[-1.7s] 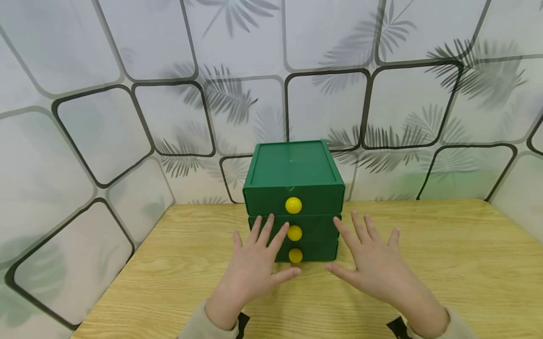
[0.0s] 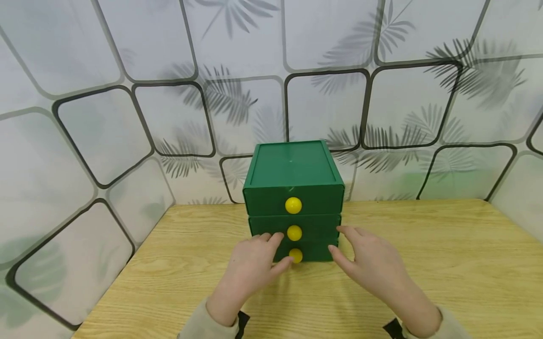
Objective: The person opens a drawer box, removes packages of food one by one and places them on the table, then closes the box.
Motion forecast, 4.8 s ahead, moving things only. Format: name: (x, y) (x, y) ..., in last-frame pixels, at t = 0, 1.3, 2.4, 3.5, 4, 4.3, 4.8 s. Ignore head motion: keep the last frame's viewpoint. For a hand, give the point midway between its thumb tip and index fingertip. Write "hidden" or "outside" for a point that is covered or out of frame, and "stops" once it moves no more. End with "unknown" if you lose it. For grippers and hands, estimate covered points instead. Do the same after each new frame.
left hand: (287, 247) (251, 190) (243, 178) stops
right hand: (332, 239) (327, 239) (323, 244) (307, 225) (294, 207) stops

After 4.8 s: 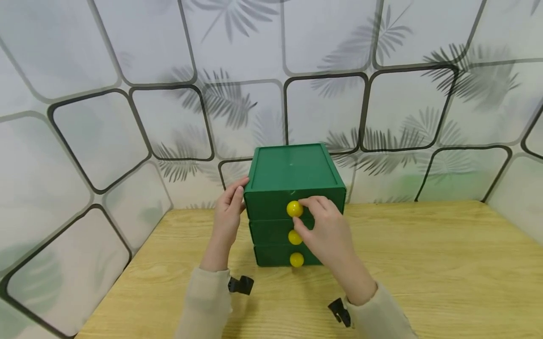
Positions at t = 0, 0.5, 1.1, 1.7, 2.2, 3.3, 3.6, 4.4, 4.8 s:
green drawer with yellow knob: (294, 204) (294, 204) (294, 204) (295, 203) (294, 204) (295, 207) (296, 209) (297, 221) (298, 226)
right hand: (296, 211) (293, 213) (291, 211) (291, 210) (291, 210) (292, 215) (293, 219) (297, 236) (300, 242)

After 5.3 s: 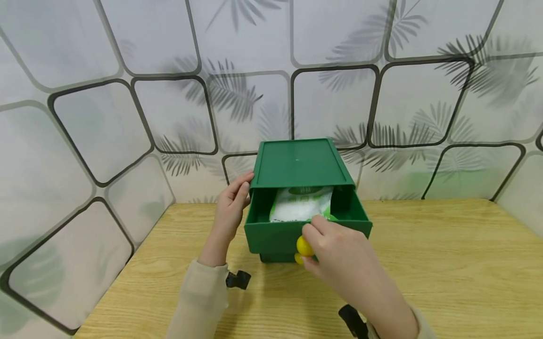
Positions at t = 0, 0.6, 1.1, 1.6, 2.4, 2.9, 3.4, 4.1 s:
right hand: (306, 252) (308, 259) (306, 263) (304, 265) (292, 244) (299, 224) (304, 211) (321, 211)

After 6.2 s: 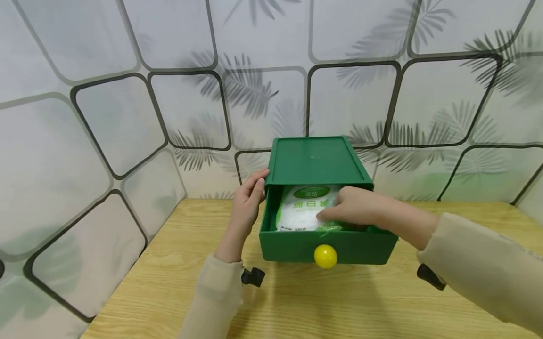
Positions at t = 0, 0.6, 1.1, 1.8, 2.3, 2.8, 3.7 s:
white and green sugar bag: (309, 208) (305, 209) (305, 208) (310, 206) (314, 207) (319, 208) (341, 215)
right hand: (333, 217) (331, 215) (330, 213) (332, 197) (339, 192) (342, 196) (368, 202)

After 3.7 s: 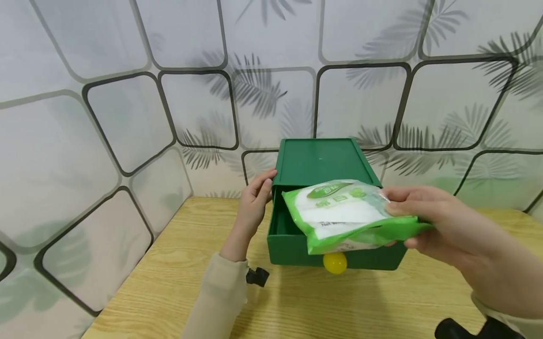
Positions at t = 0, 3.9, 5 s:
white and green sugar bag: (350, 216) (420, 236) hidden
right hand: (377, 204) (440, 234) unknown

